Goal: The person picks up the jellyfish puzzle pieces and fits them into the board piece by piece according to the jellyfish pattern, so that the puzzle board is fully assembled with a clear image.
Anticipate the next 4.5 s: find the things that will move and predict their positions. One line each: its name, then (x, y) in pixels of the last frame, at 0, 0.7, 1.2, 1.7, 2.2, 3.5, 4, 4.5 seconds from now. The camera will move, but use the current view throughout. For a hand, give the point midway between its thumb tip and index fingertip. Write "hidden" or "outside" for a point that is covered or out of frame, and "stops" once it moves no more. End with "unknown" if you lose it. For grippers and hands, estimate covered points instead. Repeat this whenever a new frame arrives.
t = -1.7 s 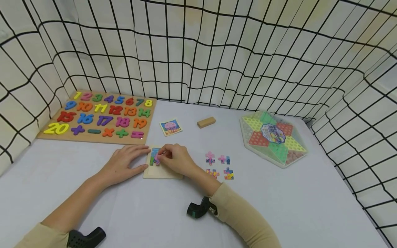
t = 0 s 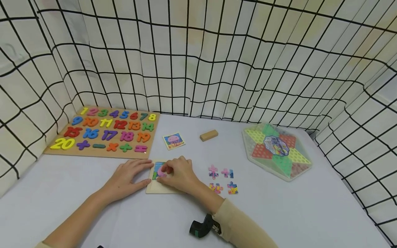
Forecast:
pink and purple jigsaw piece: (213, 172) (213, 172) (213, 172) hidden hidden (211, 167) (212, 169) (206, 165)
right hand: (153, 175) (154, 171) (172, 164) (189, 161) (199, 164) (203, 166) (203, 166) (197, 161)

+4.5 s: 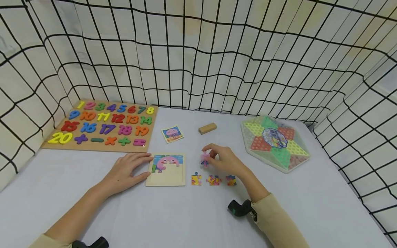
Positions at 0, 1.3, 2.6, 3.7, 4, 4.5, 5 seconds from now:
pink and purple jigsaw piece: (205, 158) (174, 164) (167, 165) stops
right hand: (196, 155) (166, 160) (162, 161) (157, 166) stops

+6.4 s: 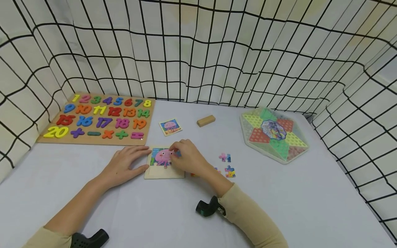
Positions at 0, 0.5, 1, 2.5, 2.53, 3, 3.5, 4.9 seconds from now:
pink and blue jigsaw piece: (225, 158) (225, 158) hidden (227, 156) (227, 156) (229, 151) (225, 150) (187, 152)
right hand: (164, 154) (180, 153) (203, 149) (219, 156) (219, 156) (218, 152) (215, 148) (178, 149)

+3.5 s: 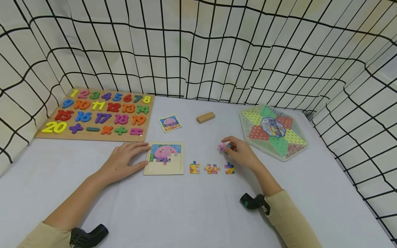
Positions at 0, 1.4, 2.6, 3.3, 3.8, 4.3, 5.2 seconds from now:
pink and blue jigsaw piece: (225, 147) (187, 148) (174, 155) stops
right hand: (215, 145) (177, 146) (166, 153) (166, 155) (166, 155) (167, 157) (187, 164)

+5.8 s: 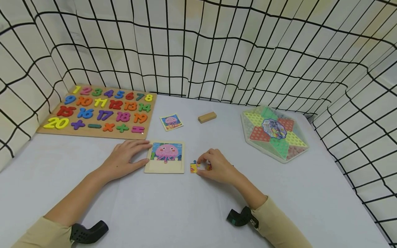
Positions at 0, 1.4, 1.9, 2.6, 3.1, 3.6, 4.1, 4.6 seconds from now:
yellow corner jigsaw piece: (195, 167) (192, 163) (181, 161) (166, 162) (159, 163) (155, 164) stops
right hand: (190, 168) (188, 160) (177, 158) (162, 159) (155, 159) (152, 160) stops

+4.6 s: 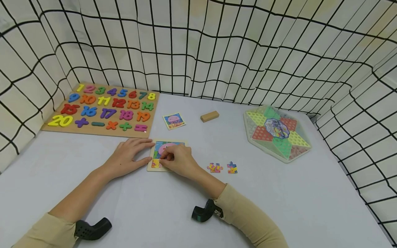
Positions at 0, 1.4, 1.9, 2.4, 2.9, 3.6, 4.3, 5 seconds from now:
right hand: (153, 161) (154, 157) (151, 160) (151, 161) (154, 160) (181, 158) (206, 161) (206, 168)

